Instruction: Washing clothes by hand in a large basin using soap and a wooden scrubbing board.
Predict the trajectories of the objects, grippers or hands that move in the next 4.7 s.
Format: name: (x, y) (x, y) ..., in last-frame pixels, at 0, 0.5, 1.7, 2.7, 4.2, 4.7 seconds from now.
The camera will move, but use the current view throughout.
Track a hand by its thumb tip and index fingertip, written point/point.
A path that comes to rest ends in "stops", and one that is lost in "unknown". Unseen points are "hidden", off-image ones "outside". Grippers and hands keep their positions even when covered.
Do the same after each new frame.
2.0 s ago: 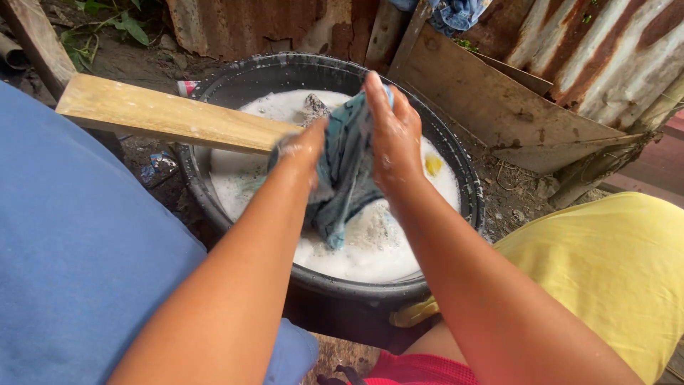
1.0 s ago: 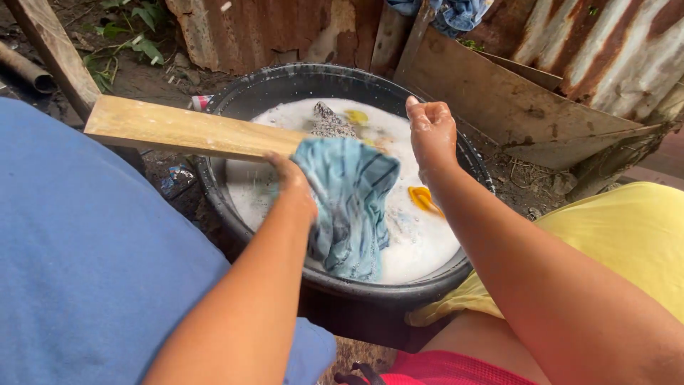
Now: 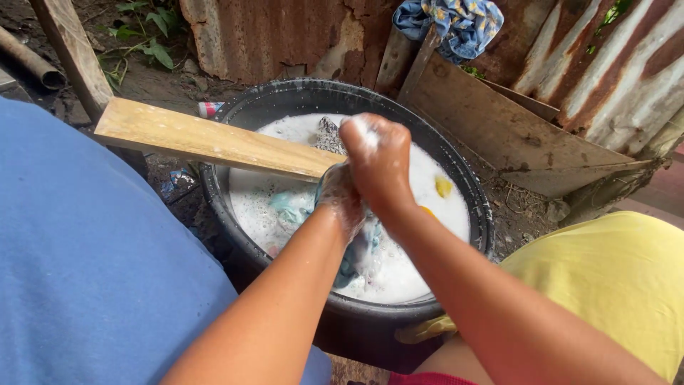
light blue striped garment: (358, 225) (352, 220) (374, 208) (359, 230) (369, 223) (353, 198)
left hand: (387, 155)/(394, 164) (272, 166)/(314, 174) (391, 130)/(396, 143) (376, 144)/(378, 135) (369, 142)/(381, 154) (348, 103)/(363, 132)
right hand: (354, 129)/(357, 139) (414, 115)/(414, 131) (393, 113)/(397, 123) (360, 123)/(350, 124) (356, 106)/(361, 136) (422, 136)/(422, 148)

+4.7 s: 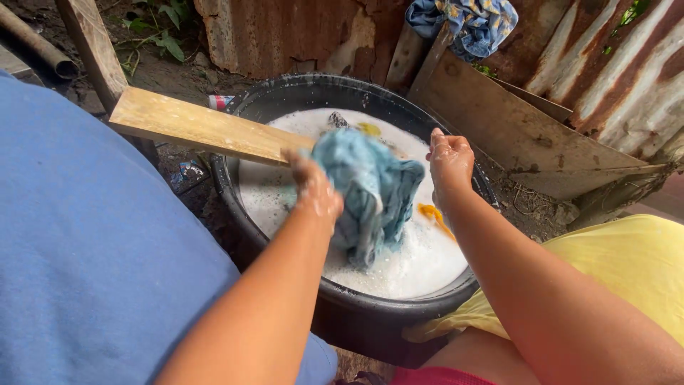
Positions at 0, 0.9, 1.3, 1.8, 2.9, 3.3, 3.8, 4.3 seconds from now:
light blue striped garment: (366, 190) (377, 217) (380, 180) (381, 172) (381, 189) (367, 199) (385, 179) (356, 165)
left hand: (366, 91)/(379, 122) (404, 152)/(397, 153) (417, 121)/(409, 135) (365, 74)/(376, 77) (395, 108)/(390, 118) (364, 143)/(347, 153) (343, 92)/(381, 121) (280, 39)/(338, 45)
right hand: (437, 129)/(437, 142) (395, 73)/(392, 103) (434, 121)/(426, 133) (386, 180)/(385, 185) (408, 139)/(399, 146) (375, 116)/(364, 127) (428, 113)/(426, 130) (382, 179)/(380, 184)

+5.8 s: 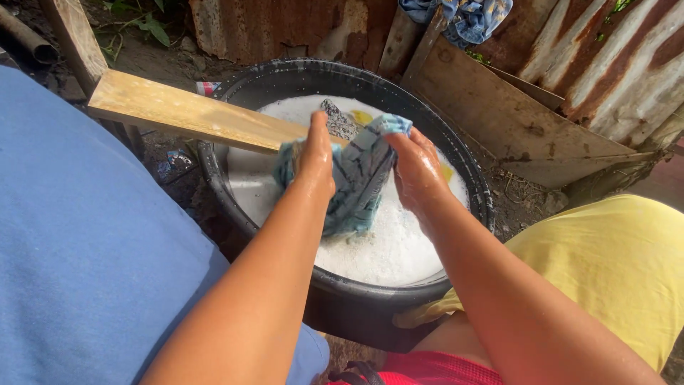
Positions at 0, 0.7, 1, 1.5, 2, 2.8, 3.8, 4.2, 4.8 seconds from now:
light blue striped garment: (356, 176) (353, 176) (364, 145) (370, 153) (366, 218) (380, 171) (382, 187) (355, 209) (366, 170)
left hand: (324, 113)/(321, 134) (271, 141)/(316, 133) (331, 40)/(357, 57) (375, 57)/(369, 59) (368, 153)/(372, 157) (355, 80)/(368, 105) (402, 119)/(377, 126) (325, 106)/(351, 125) (361, 132)/(337, 147)
right hand: (381, 137)/(375, 132) (416, 124)/(424, 124) (385, 145)/(380, 155) (388, 112)/(379, 109) (362, 101)/(359, 121) (399, 119)/(391, 131) (414, 107)/(420, 110) (410, 130)/(411, 139) (367, 82)/(367, 100)

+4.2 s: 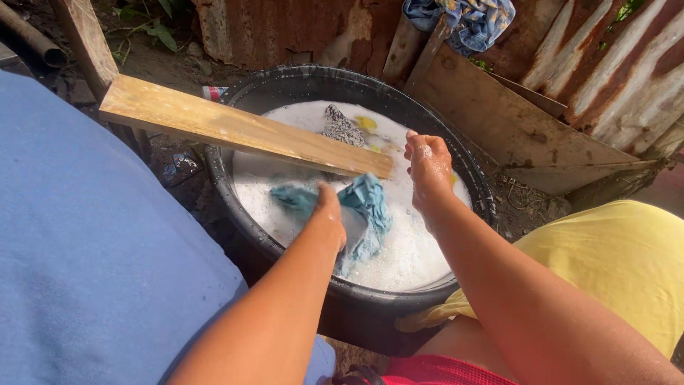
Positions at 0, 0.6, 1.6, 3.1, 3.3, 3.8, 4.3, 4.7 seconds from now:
light blue striped garment: (358, 212) (370, 174) (379, 182) (378, 185) (371, 184) (368, 187) (382, 210) (402, 155)
left hand: (331, 111)/(355, 130) (365, 136)/(341, 150) (391, 91)/(378, 106) (381, 141)/(370, 136) (396, 126)/(391, 112) (379, 135)/(373, 147) (404, 129)/(408, 144) (385, 201)/(362, 166)
right hand: (413, 135)/(414, 144) (373, 89)/(373, 105) (392, 150)/(385, 152) (394, 118)/(406, 120) (407, 91)/(377, 111) (389, 75)/(383, 107) (387, 93)/(389, 108) outside/(495, 12)

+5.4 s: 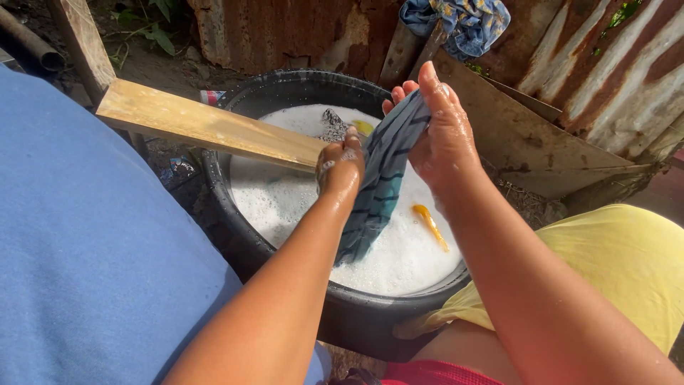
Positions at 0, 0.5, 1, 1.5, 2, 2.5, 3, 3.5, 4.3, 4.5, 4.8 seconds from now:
light blue striped garment: (383, 171) (391, 191) (366, 198) (384, 158) (405, 144) (371, 160) (374, 220) (354, 219) (361, 200) (395, 196) (365, 173)
left hand: (352, 123)/(358, 153) (408, 133)/(396, 134) (380, 143)/(374, 127) (369, 164)/(362, 155) (399, 200)/(389, 184) (363, 79)/(370, 103) (388, 133)/(378, 154) (320, 130)/(354, 132) (378, 139)/(351, 150) (394, 131)/(375, 144) (340, 95)/(354, 127)
right hand: (412, 77)/(406, 88) (432, 34)/(450, 40) (385, 118)/(371, 122) (393, 57)/(393, 68) (414, 15)/(422, 19) (396, 157)/(395, 156) (374, 109)/(385, 126) (425, 123)/(421, 138) (351, 113)/(363, 123) (403, 102)/(406, 123) (433, 125)/(430, 142)

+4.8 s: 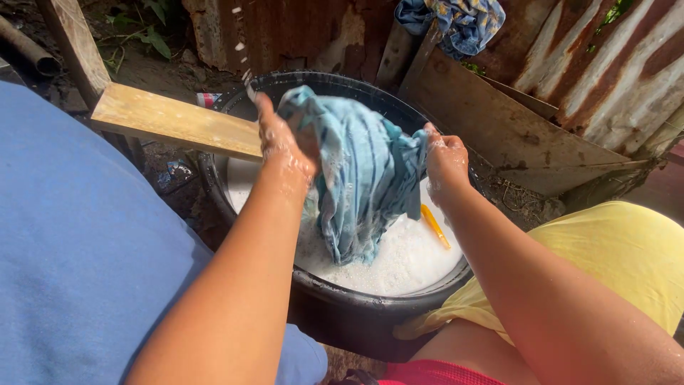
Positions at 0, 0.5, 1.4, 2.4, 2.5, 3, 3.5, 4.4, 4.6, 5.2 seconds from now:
light blue striped garment: (361, 171) (350, 152) (374, 182) (369, 192) (385, 190) (368, 199) (368, 180) (347, 170) (358, 174) (355, 195)
left hand: (335, 92)/(349, 125) (307, 20)/(340, 33) (297, 97)/(335, 120) (374, 161)/(371, 153) (388, 140)/(374, 144) (358, 121)/(358, 139) (370, 137)/(379, 161) (301, 104)/(280, 107) (303, 103)/(280, 107) (367, 127)/(353, 129)
right hand: (430, 122)/(427, 139) (386, 183)/(384, 180) (442, 116)/(449, 130) (377, 117)/(372, 118) (402, 113)/(399, 114) (384, 146)/(382, 145) (371, 86)/(370, 99) (431, 122)/(422, 138) (434, 118)/(425, 133) (382, 142)/(371, 154)

